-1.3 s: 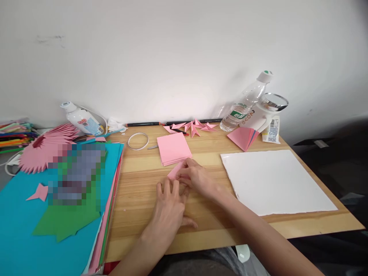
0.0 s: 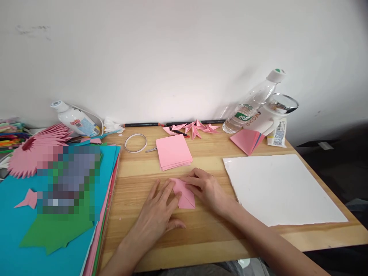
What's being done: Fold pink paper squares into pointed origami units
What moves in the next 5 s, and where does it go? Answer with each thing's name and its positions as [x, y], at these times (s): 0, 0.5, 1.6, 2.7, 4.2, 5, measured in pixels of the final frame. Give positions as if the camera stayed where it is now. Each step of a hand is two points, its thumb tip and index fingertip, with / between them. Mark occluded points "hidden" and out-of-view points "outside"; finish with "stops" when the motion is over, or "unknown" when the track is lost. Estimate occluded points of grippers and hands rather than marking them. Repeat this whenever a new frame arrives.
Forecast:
left hand: [184, 226]/[181, 194] [185, 228]/[182, 194] [183, 219]/[180, 195] [182, 218]/[182, 195] stops
right hand: [189, 184]/[180, 183] [187, 194]/[176, 191] [191, 199]/[179, 193] [191, 199]/[179, 195] [191, 200]/[180, 195] [191, 199]/[184, 199]

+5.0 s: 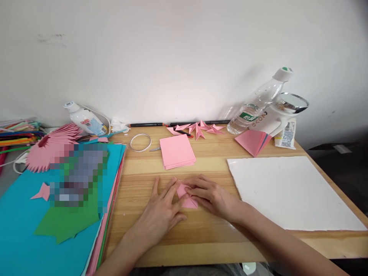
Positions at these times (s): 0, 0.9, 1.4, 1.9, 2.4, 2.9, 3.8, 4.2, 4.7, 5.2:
left hand: [186, 215]/[185, 200] [189, 221]/[189, 191] [191, 221]/[188, 193] [190, 218]/[189, 192] [190, 218]/[189, 194] [190, 218]/[191, 196] [190, 218]/[191, 195] [193, 236]/[190, 196] [195, 242]/[189, 195] [194, 239]/[190, 197]
right hand: [194, 198]/[186, 197] [192, 191]/[189, 196] [191, 192]/[189, 194] [196, 188]/[194, 190] [198, 189]/[199, 192] [193, 187]/[194, 190] [190, 184]/[192, 189] [183, 181]/[184, 186] [179, 179]/[177, 182] [177, 175]/[175, 176]

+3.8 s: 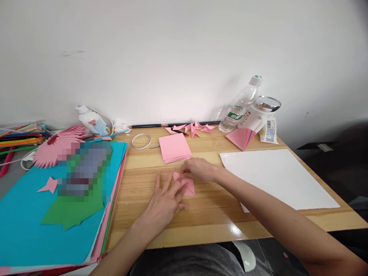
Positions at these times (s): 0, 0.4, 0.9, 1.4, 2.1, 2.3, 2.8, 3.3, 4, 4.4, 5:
folded pink origami paper: [186, 185] [185, 184] [185, 184] [185, 184] [180, 176] [173, 164] [169, 166] [170, 168] [170, 170] [170, 171] [170, 174]
left hand: [187, 205]/[188, 185] [191, 221]/[187, 186] [193, 226]/[187, 186] [191, 224]/[187, 187] [177, 174]/[180, 173] [173, 164]/[170, 174] [169, 164]/[168, 164] [168, 168]/[167, 164] [168, 169]/[168, 164] [168, 168]/[168, 168] [169, 169]/[169, 169]
right hand: [187, 175]/[189, 180] [181, 172]/[182, 177] [177, 171]/[175, 174] [175, 167]/[173, 169] [182, 176]/[181, 171] [178, 162]/[180, 150] [174, 164]/[175, 162] [173, 167]/[172, 162] [174, 166]/[170, 163] [174, 167]/[171, 166] [173, 168]/[172, 171]

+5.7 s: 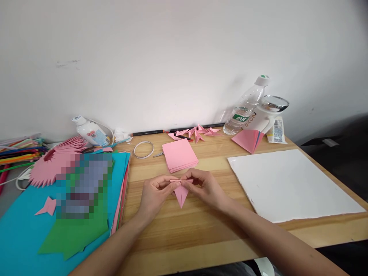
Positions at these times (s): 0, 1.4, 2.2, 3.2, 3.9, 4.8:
folded pink origami paper: [181, 190] [178, 171] stops
left hand: [181, 183]/[180, 182] [170, 173]/[172, 172] [180, 180]/[178, 177] [181, 182]/[176, 181] stops
right hand: [181, 182]/[183, 186] [190, 179]/[187, 181] [183, 184]/[185, 180] [183, 184]/[183, 180] [184, 181]/[184, 180] [183, 181]/[184, 179]

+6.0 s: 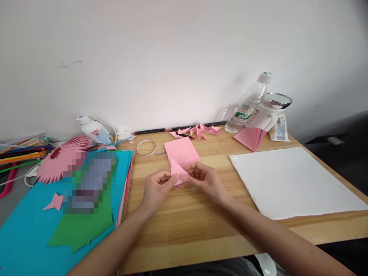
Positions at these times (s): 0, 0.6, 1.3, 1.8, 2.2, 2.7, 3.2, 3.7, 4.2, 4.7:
left hand: [181, 176]/[180, 181] [179, 174]/[178, 178] [184, 181]/[181, 187] [187, 182]/[183, 185] [187, 183]/[186, 186] [184, 177]/[182, 183] [183, 177]/[184, 178] [179, 177]/[180, 175] [178, 179]/[176, 176] [176, 180]/[174, 176]
right hand: [184, 180]/[184, 173] [185, 180]/[187, 182] [183, 190]/[181, 185] [184, 185]/[185, 182] [183, 188]/[185, 184] [185, 181]/[185, 181] [186, 180]/[186, 181] [185, 179]/[183, 178] [189, 180]/[183, 182] [188, 180]/[187, 174]

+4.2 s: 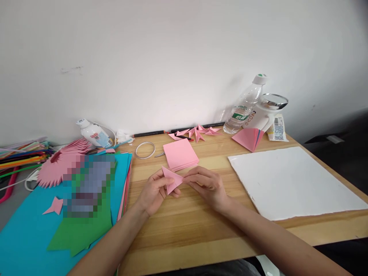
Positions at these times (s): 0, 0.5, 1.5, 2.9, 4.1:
folded pink origami paper: [172, 179] [173, 181] [175, 186] [177, 180] [182, 180]
left hand: [177, 181]/[175, 178] [174, 182]/[173, 179] [176, 187]/[174, 180] [180, 180]/[176, 174] [183, 179]/[181, 185]
right hand: [188, 182]/[182, 184] [186, 182]/[186, 176] [185, 185]/[180, 188] [181, 183]/[179, 182] [181, 181]/[183, 183]

